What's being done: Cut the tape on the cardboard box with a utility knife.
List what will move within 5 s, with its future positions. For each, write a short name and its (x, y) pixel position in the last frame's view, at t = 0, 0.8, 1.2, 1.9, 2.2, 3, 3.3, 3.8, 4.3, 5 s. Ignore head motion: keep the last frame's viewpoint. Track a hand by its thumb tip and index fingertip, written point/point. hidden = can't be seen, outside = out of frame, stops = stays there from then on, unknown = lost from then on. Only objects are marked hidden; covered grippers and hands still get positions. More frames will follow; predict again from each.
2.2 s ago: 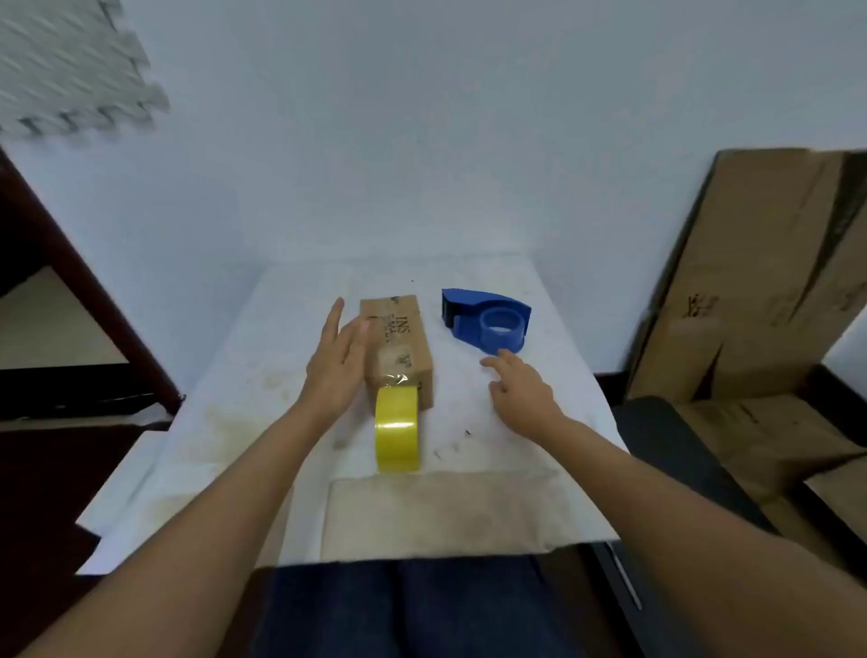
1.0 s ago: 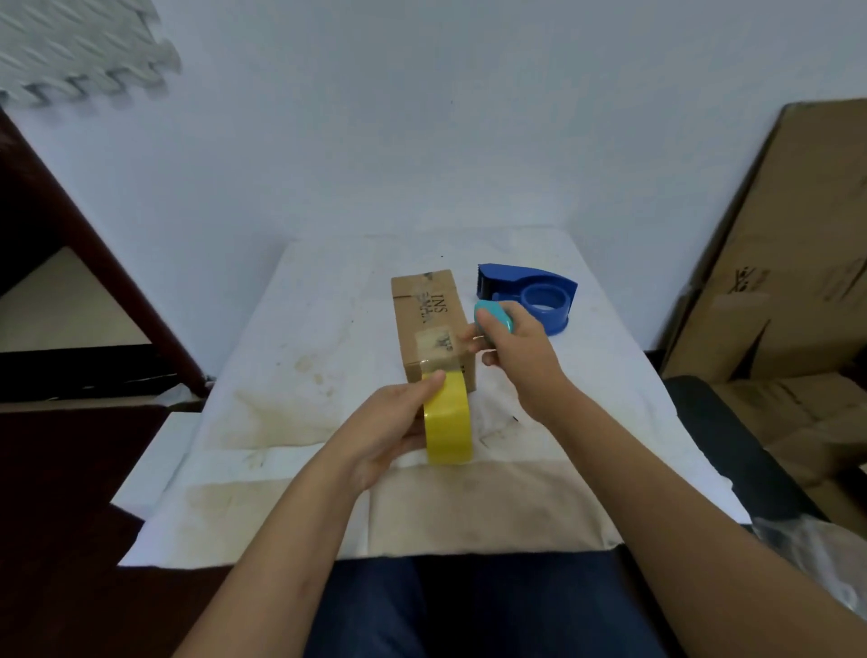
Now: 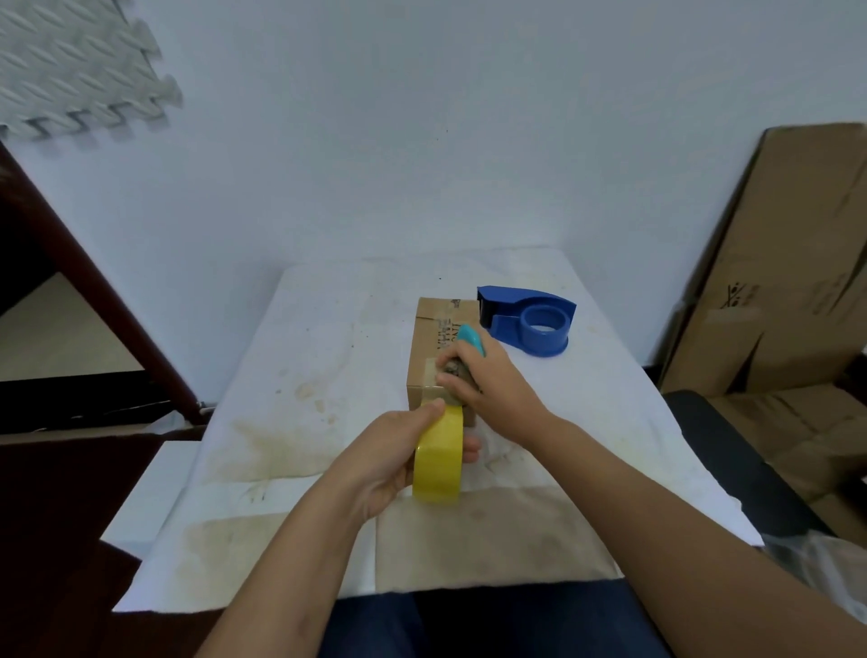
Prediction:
yellow tape roll: (439, 452) (432, 474) (437, 470) (426, 456) (427, 455) stops
small teal utility knife: (470, 341) (469, 342) (471, 340) (466, 345) (465, 347) (472, 354) (465, 363) (468, 351) (482, 372) (452, 357)
left hand: (443, 401)/(468, 422) (447, 415)/(457, 442) (447, 418)/(461, 441) (433, 412)/(453, 434) (432, 410)/(452, 433) (424, 346)/(430, 350) (469, 364)/(459, 354) (456, 368)/(460, 340) (438, 351)/(438, 332) (452, 407)/(456, 429)
right hand: (438, 374)/(441, 367) (437, 376)/(444, 366) (435, 378)/(444, 365) (430, 398)/(446, 365) (430, 397)/(444, 361) (469, 369)/(456, 347) (471, 371)/(459, 330) (474, 349)/(464, 339) (479, 370)/(461, 363) (445, 352)/(446, 364)

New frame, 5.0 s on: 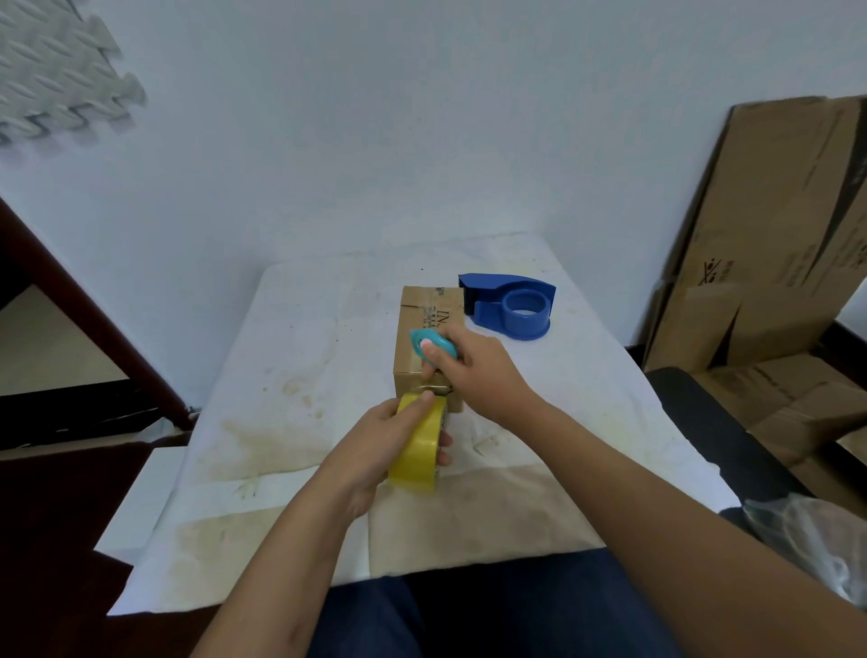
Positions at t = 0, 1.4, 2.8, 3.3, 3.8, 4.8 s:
yellow tape roll: (419, 441) (410, 469) (410, 475) stops
small teal utility knife: (433, 345) (428, 346) (432, 397) (426, 399) stops
left hand: (435, 393)/(441, 415) (413, 401)/(439, 426) (419, 419)/(427, 416) (417, 421)/(434, 421) (417, 421)/(436, 428) (418, 426)/(434, 433)
right hand: (426, 340)/(428, 352) (422, 341)/(422, 353) (423, 395)/(441, 393) (426, 396)/(443, 398) (416, 391)/(428, 388) (429, 398)/(445, 398)

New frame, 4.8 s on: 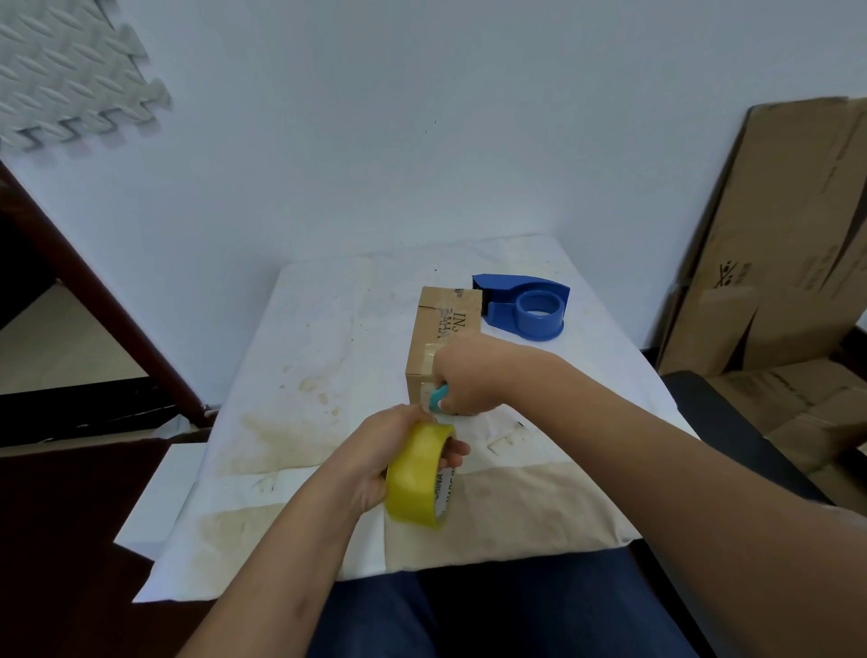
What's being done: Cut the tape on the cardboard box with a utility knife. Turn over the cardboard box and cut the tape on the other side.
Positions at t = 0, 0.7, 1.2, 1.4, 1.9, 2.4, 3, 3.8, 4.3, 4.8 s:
yellow tape roll: (421, 473) (419, 456) (510, 439) (553, 421) (572, 407) (599, 374) (593, 383) stops
small teal utility knife: (439, 397) (464, 322) (552, 380) (596, 355) (602, 370) (559, 374) (528, 361) (492, 419) (490, 410) (492, 401)
left hand: (434, 421)/(450, 429) (434, 407)/(437, 405) (510, 405)/(518, 395) (543, 394)/(549, 377) (560, 374)/(565, 365) (522, 340)/(545, 325) (422, 360)/(450, 352) (420, 379)/(451, 349) (423, 380)/(453, 349) (428, 372)/(453, 351)
right hand: (444, 394)/(461, 395) (463, 320)/(449, 322) (543, 367)/(531, 361) (567, 344)/(564, 340) (569, 365)/(567, 358) (566, 380)/(552, 363) (513, 352)/(499, 338) (460, 406)/(468, 400) (464, 392)/(465, 391) (461, 395)/(465, 393)

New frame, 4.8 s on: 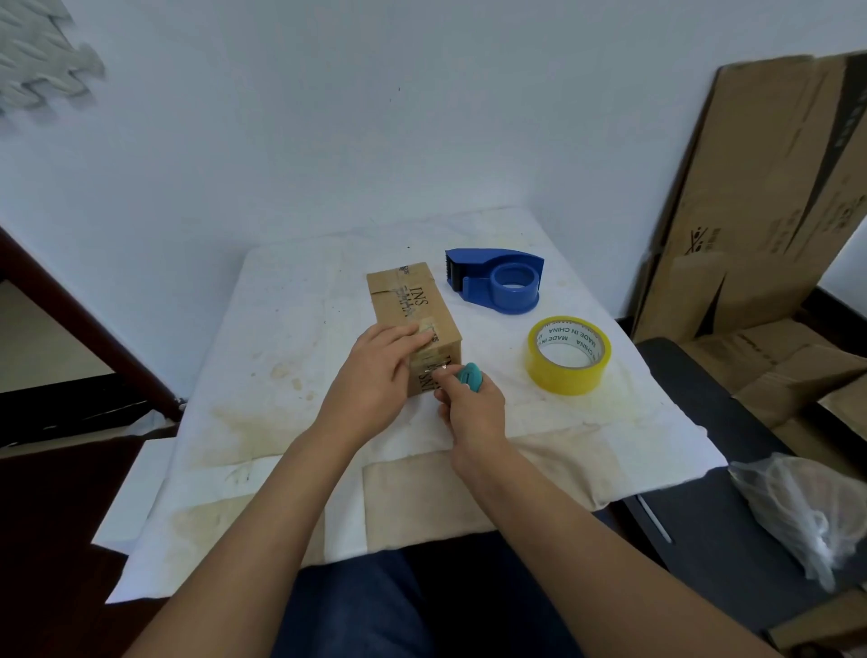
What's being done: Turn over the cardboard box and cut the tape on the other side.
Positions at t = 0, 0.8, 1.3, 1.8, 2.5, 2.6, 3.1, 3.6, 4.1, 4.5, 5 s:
yellow tape roll: (568, 354) (568, 354) (568, 354) (568, 354) (568, 354) (568, 354) (565, 353) (519, 347) (510, 373) (513, 379) (520, 393)
small teal utility knife: (469, 377) (476, 376) (475, 374) (474, 326) (487, 332) (501, 320) (558, 360) (568, 344) (554, 372) (556, 374) (554, 357)
left hand: (402, 352)/(426, 329) (442, 345)/(422, 343) (438, 355)/(419, 344) (434, 376)/(424, 338) (434, 356)/(431, 332) (434, 354)/(431, 334) (470, 362)/(492, 333) (484, 293)/(494, 298) (495, 307)/(505, 319) (494, 341)/(502, 336) (514, 347)/(517, 347)
right hand: (437, 373)/(441, 371) (445, 376)/(455, 374) (443, 374)/(453, 374) (440, 353)/(461, 323) (473, 325)/(475, 332) (491, 313)/(490, 320) (562, 369)/(554, 353) (536, 351)/(530, 339) (522, 374)/(517, 359) (525, 370)/(520, 366) (514, 359)/(512, 342)

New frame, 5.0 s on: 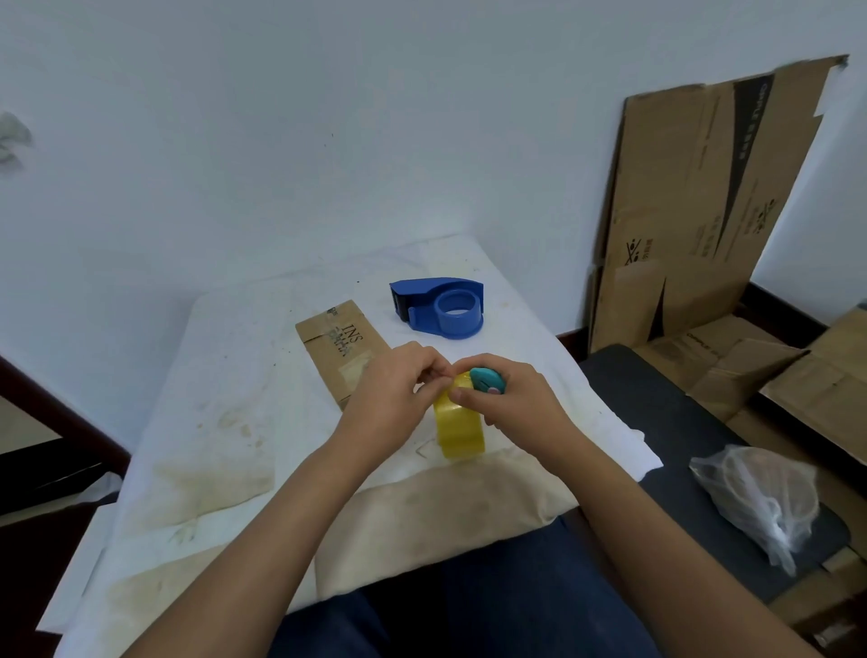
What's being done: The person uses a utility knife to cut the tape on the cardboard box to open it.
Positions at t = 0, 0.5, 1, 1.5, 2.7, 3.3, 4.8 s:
yellow tape roll: (459, 418) (460, 427) (466, 423) (466, 422) (467, 420) (465, 420) (503, 368)
small teal utility knife: (486, 380) (491, 388) (493, 373) (498, 364) (488, 363) (485, 365) (468, 379)
left hand: (449, 373)/(452, 374) (459, 374)/(461, 376) (447, 381)/(443, 336) (442, 385)/(446, 375) (438, 384)/(440, 363) (439, 380)/(442, 376) (413, 371)/(423, 361)
right hand: (448, 385)/(447, 369) (455, 384)/(455, 372) (462, 371)/(462, 369) (467, 366)/(470, 361) (462, 374)/(452, 368) (458, 371)/(452, 366) (462, 378)/(469, 369)

